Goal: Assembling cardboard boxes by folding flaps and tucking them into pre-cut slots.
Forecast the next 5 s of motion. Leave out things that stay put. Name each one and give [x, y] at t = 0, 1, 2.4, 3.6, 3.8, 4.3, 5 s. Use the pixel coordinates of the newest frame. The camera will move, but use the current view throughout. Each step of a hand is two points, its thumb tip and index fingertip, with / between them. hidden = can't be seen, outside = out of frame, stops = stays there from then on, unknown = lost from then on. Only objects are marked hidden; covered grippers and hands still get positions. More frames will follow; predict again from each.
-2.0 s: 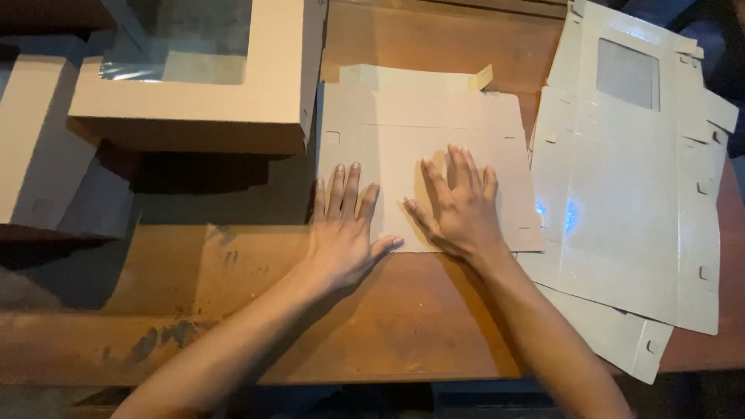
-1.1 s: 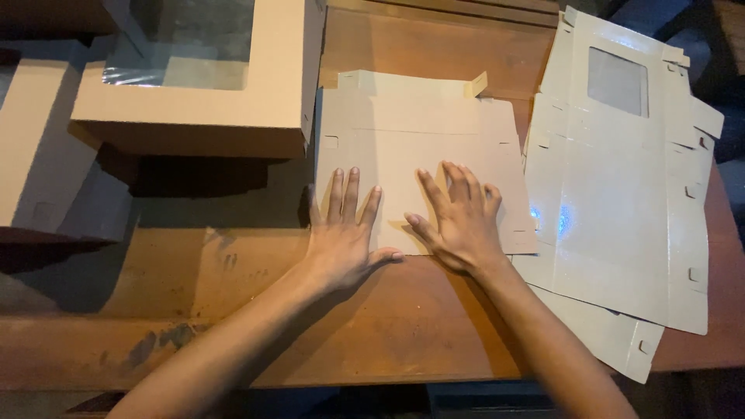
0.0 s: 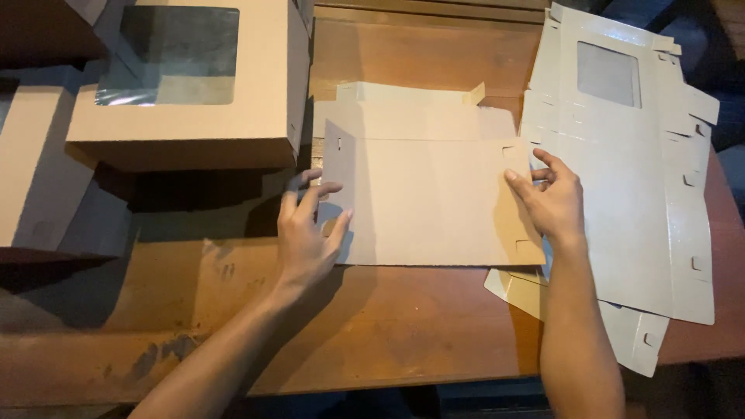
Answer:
windowed cardboard box blank: [428, 186] [454, 226] [444, 229] [423, 276] [407, 268] stops
left hand: [347, 213]/[338, 189] [340, 220]/[334, 236] [347, 213]/[344, 176] [398, 289]/[384, 221] [391, 258]/[372, 209] [404, 249]/[368, 199] [399, 250]/[376, 193]
right hand: [511, 178]/[538, 156] [675, 271]/[651, 286] [539, 183]/[547, 147] [533, 211]/[490, 212] [548, 204]/[499, 197] [407, 227]/[407, 184] [411, 230]/[425, 181]

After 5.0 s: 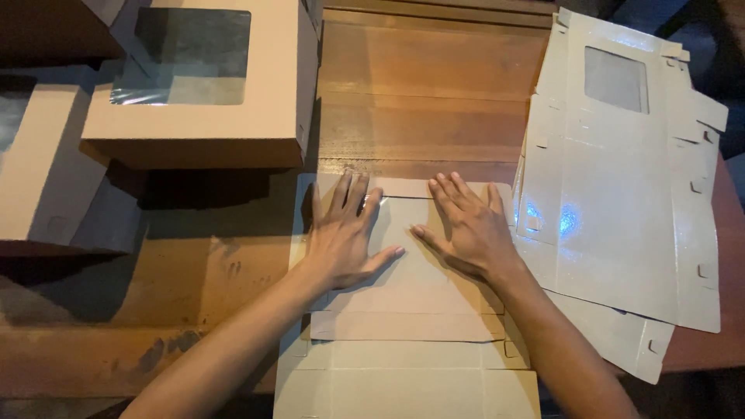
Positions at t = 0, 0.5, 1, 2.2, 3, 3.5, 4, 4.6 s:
windowed cardboard box blank: [406, 272] [405, 271] [406, 270] [420, 271] [424, 223] [416, 204] [415, 153] [423, 147]
left hand: [403, 250]/[380, 194] [382, 238]/[365, 189] [308, 223]/[304, 208] [303, 202]/[306, 146] [378, 321]/[387, 229] [393, 283]/[352, 210] [385, 217]/[351, 174] [353, 238]/[322, 223]
right hand: [414, 230]/[429, 183] [436, 233]/[455, 181] [527, 198]/[522, 177] [532, 210]/[519, 192] [522, 188]/[542, 155] [506, 206]/[530, 166] [500, 216]/[524, 169] [512, 216]/[520, 180]

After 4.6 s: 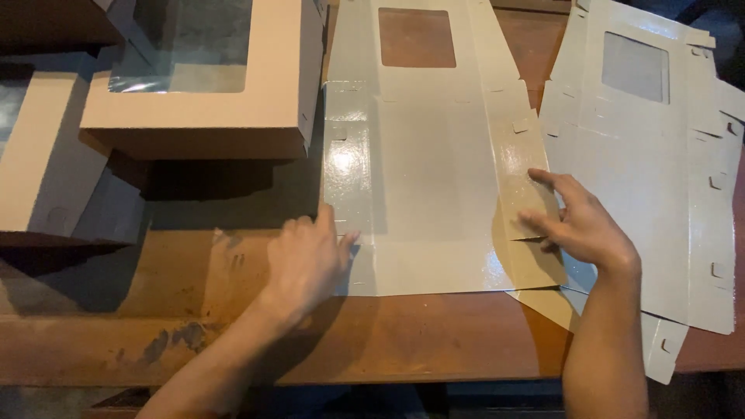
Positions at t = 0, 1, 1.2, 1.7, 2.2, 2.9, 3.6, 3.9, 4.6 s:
windowed cardboard box blank: [431, 140] [435, 138] [430, 140] [421, 135] [421, 135] [413, 137] [416, 125] stops
left hand: [357, 233]/[326, 217] [384, 276]/[386, 269] [369, 264]/[366, 252] [331, 192]/[332, 198] [352, 210]/[336, 190] [341, 203]/[324, 194] [388, 232]/[375, 204] [474, 259]/[474, 228] [514, 231]/[512, 197]
right hand: [523, 212]/[531, 175] [535, 219]/[541, 162] [557, 205]/[537, 173] [560, 230]/[544, 206] [531, 210]/[526, 183] [505, 239]/[513, 227] [493, 189]/[497, 190] [492, 193]/[493, 181] [517, 204]/[504, 186]

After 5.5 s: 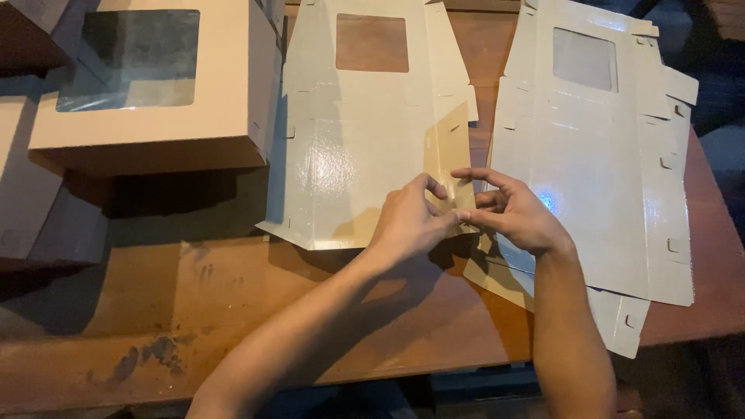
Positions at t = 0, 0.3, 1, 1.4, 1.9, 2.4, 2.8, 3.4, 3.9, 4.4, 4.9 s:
left hand: [460, 216]/[443, 198] [459, 212]/[442, 195] [449, 207]/[447, 190] [455, 209]/[448, 192] [449, 217]/[451, 196] [445, 229]/[446, 205] [447, 231]/[445, 207] [447, 229]/[443, 213] [445, 229]/[446, 208] [444, 214]/[443, 210] [444, 216]/[446, 212]
right hand: [462, 222]/[458, 179] [464, 220]/[458, 178] [466, 217]/[460, 176] [464, 217]/[457, 176] [480, 208]/[477, 162] [472, 214]/[467, 171] [472, 211]/[470, 181] [466, 209]/[467, 178] [465, 210]/[462, 183] [452, 229]/[459, 177] [444, 224]/[457, 182]

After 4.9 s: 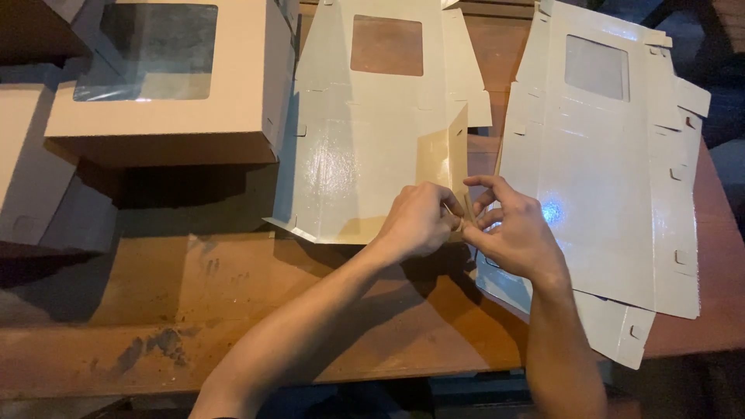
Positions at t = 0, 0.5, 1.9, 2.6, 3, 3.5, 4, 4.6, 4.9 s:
left hand: [453, 218]/[455, 215] [454, 221]/[454, 218] [328, 215]/[338, 202] [317, 194]/[324, 194] [327, 192]/[328, 187] [343, 212]/[334, 187] [346, 210]/[340, 196] [350, 216]/[343, 205] [350, 218]/[337, 207]
right hand: [452, 227]/[466, 185] [462, 219]/[464, 193] [496, 200]/[504, 171] [493, 172]/[509, 158] [363, 234]/[355, 213] [347, 228]/[362, 198] [363, 229]/[358, 199] [353, 228]/[360, 215] [353, 227]/[356, 218]

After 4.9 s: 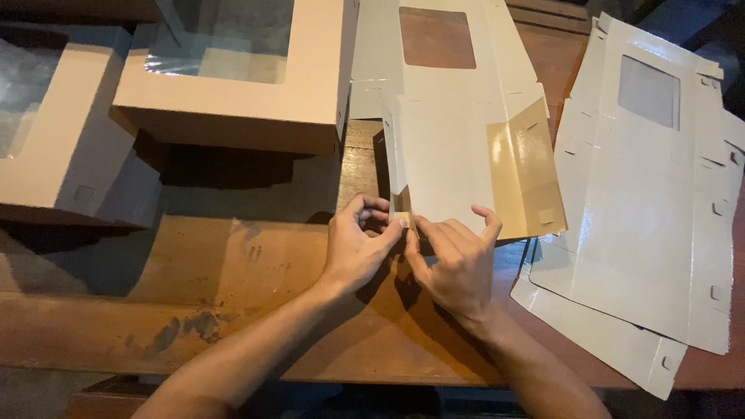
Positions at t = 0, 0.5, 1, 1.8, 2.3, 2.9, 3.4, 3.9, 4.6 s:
windowed cardboard box blank: [446, 130] [442, 130] [446, 125] [444, 132] [447, 131] [437, 168] [443, 180] [455, 189] [461, 192]
left hand: [403, 220]/[387, 207] [400, 215]/[384, 207] [402, 215]/[398, 198] [397, 216]/[400, 205] [402, 215]/[408, 217] [383, 201]/[374, 159] [368, 212]/[371, 161] [388, 233]/[399, 182] [390, 185]/[393, 105]
right hand: [409, 231]/[411, 221] [404, 232]/[404, 219] [410, 229]/[411, 211] [394, 247]/[406, 221] [397, 237]/[410, 228] [495, 206]/[505, 197] [537, 181]/[554, 158] [556, 167]/[578, 148] [512, 203]/[551, 128]

